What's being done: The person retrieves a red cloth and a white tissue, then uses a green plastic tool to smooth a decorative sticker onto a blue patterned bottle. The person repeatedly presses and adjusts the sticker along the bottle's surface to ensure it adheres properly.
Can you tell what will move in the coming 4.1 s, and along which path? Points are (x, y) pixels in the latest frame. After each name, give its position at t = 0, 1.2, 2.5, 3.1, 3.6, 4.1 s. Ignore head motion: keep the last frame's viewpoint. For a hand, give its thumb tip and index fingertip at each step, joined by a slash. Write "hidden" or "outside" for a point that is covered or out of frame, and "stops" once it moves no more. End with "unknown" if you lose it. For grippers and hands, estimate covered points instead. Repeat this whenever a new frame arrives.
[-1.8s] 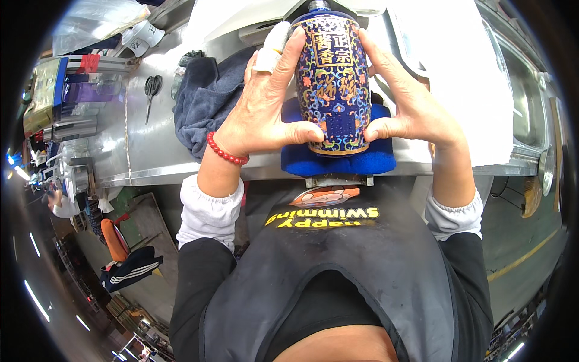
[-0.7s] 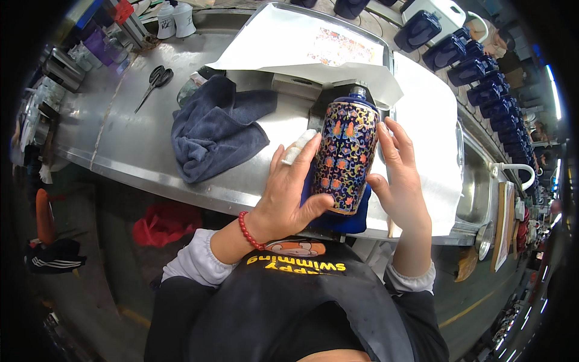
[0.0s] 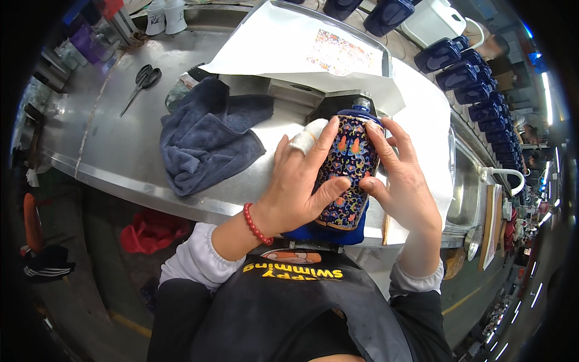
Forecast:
green plastic scraper: hidden (419, 139) (400, 121) hidden hidden (389, 98)
left hand: (351, 190)/(335, 120) (343, 125)/(352, 113) (345, 113)/(342, 108) (342, 117)/(337, 108) (339, 113)/(337, 106) (337, 114)/(340, 107)
right hand: (355, 184)/(367, 127) (418, 131)/(422, 109) (408, 129)/(396, 103) (386, 153)/(364, 122) (391, 143)/(374, 113) (379, 91)/(363, 77)

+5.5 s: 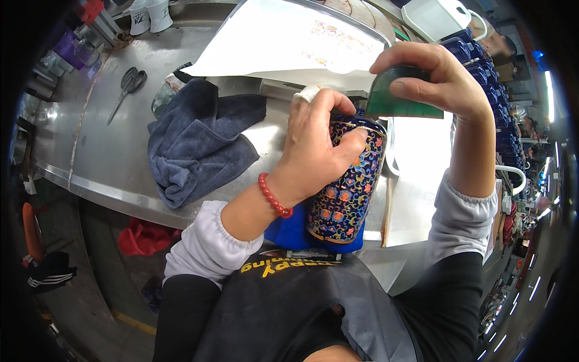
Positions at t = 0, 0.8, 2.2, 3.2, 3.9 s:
green plastic scraper: (401, 97) (421, 141) (402, 108) (396, 107) (395, 107)
left hand: (353, 130)/(346, 111) (337, 132)/(342, 122) (355, 119)/(340, 116) (349, 122)/(343, 114) (351, 122)/(342, 116)
right hand: (393, 90)/(376, 71) (423, 126)/(423, 105) (395, 96)/(381, 78) (381, 99)/(367, 84) (383, 96)/(367, 81)

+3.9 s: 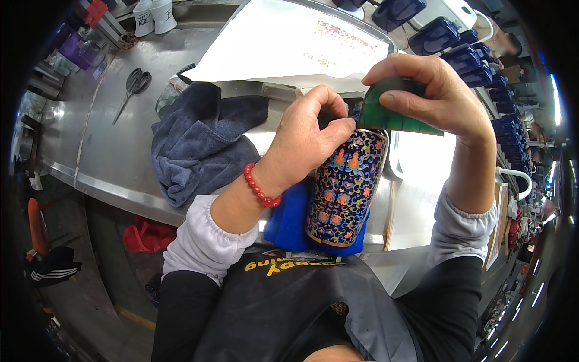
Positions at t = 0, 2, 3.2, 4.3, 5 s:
green plastic scraper: (395, 109) (395, 113) (400, 116) (412, 142) (397, 124)
right hand: (382, 98)/(366, 82) (387, 104)/(373, 87) (393, 101)/(382, 84) (412, 126)/(409, 106) (394, 113)/(389, 94)

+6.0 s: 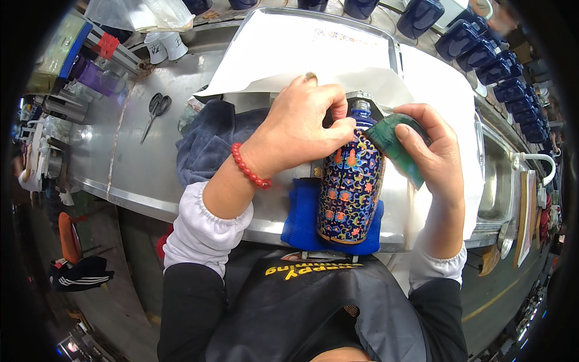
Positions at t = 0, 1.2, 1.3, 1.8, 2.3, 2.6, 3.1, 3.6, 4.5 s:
green plastic scraper: (398, 145) (397, 144) (397, 144) (396, 144) (397, 144) (396, 144) (405, 142) (410, 108) (388, 97)
left hand: (347, 126)/(335, 119) (343, 124)/(335, 119) (342, 124)/(334, 121) (341, 126)/(333, 120) (340, 122)/(334, 117) (341, 124)/(335, 117) (338, 121)/(334, 117) (335, 136)/(346, 119) (334, 128)/(335, 119)
right hand: (397, 127)/(394, 116) (396, 128)/(394, 115) (396, 128)/(393, 115) (396, 128)/(393, 115) (396, 128)/(393, 115) (396, 127)/(393, 116) (404, 126)/(402, 110) (402, 96)/(393, 79) (372, 92)/(355, 76)

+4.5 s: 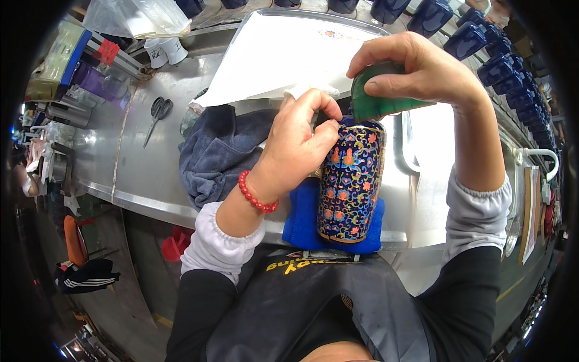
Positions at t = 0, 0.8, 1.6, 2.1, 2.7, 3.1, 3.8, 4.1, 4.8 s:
green plastic scraper: (385, 95) (384, 96) (387, 100) (392, 98) (388, 105) (394, 117) (397, 139) (395, 136) (393, 135)
left hand: (331, 127)/(332, 119) (343, 130)/(338, 119) (340, 118)/(335, 116) (334, 121)/(333, 119) (331, 120)/(333, 117) (338, 118)/(336, 115) (352, 130)/(346, 122) stops
right hand: (368, 91)/(351, 75) (372, 95)/(354, 79) (375, 97)/(356, 81) (379, 94)/(364, 76) (377, 102)/(363, 82) (388, 114)/(381, 92) (396, 144)/(393, 121) (395, 136)/(391, 113) (391, 133)/(383, 108)

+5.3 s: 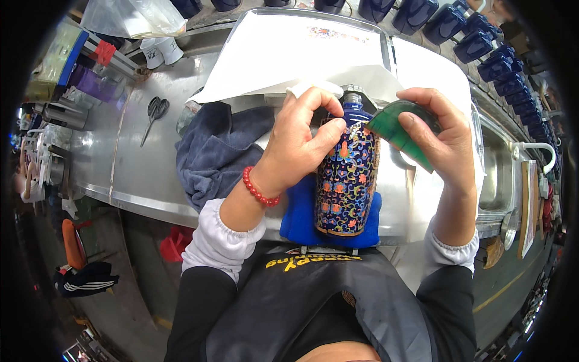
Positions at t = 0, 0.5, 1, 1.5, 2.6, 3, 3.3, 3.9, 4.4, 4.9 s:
green plastic scraper: (403, 130) (394, 133) (384, 129) (418, 138) hidden hidden hidden hidden hidden hidden
left hand: (336, 122)/(333, 114) (336, 123)/(335, 118) (332, 122)/(333, 112) (356, 122)/(343, 104) (337, 119)/(338, 106) (360, 127)/(344, 106) (345, 116)/(345, 103) (341, 248)/(311, 172) (347, 246)/(320, 166) (353, 244)/(327, 149)
right hand: (401, 115)/(397, 95) (394, 118)/(390, 103) (385, 116)/(385, 99) (427, 131)/(424, 109) (393, 162)/(375, 130) (396, 166)/(379, 133) (396, 167)/(379, 133) (387, 182)/(389, 150) (354, 210)/(360, 163) (352, 199)/(358, 152)

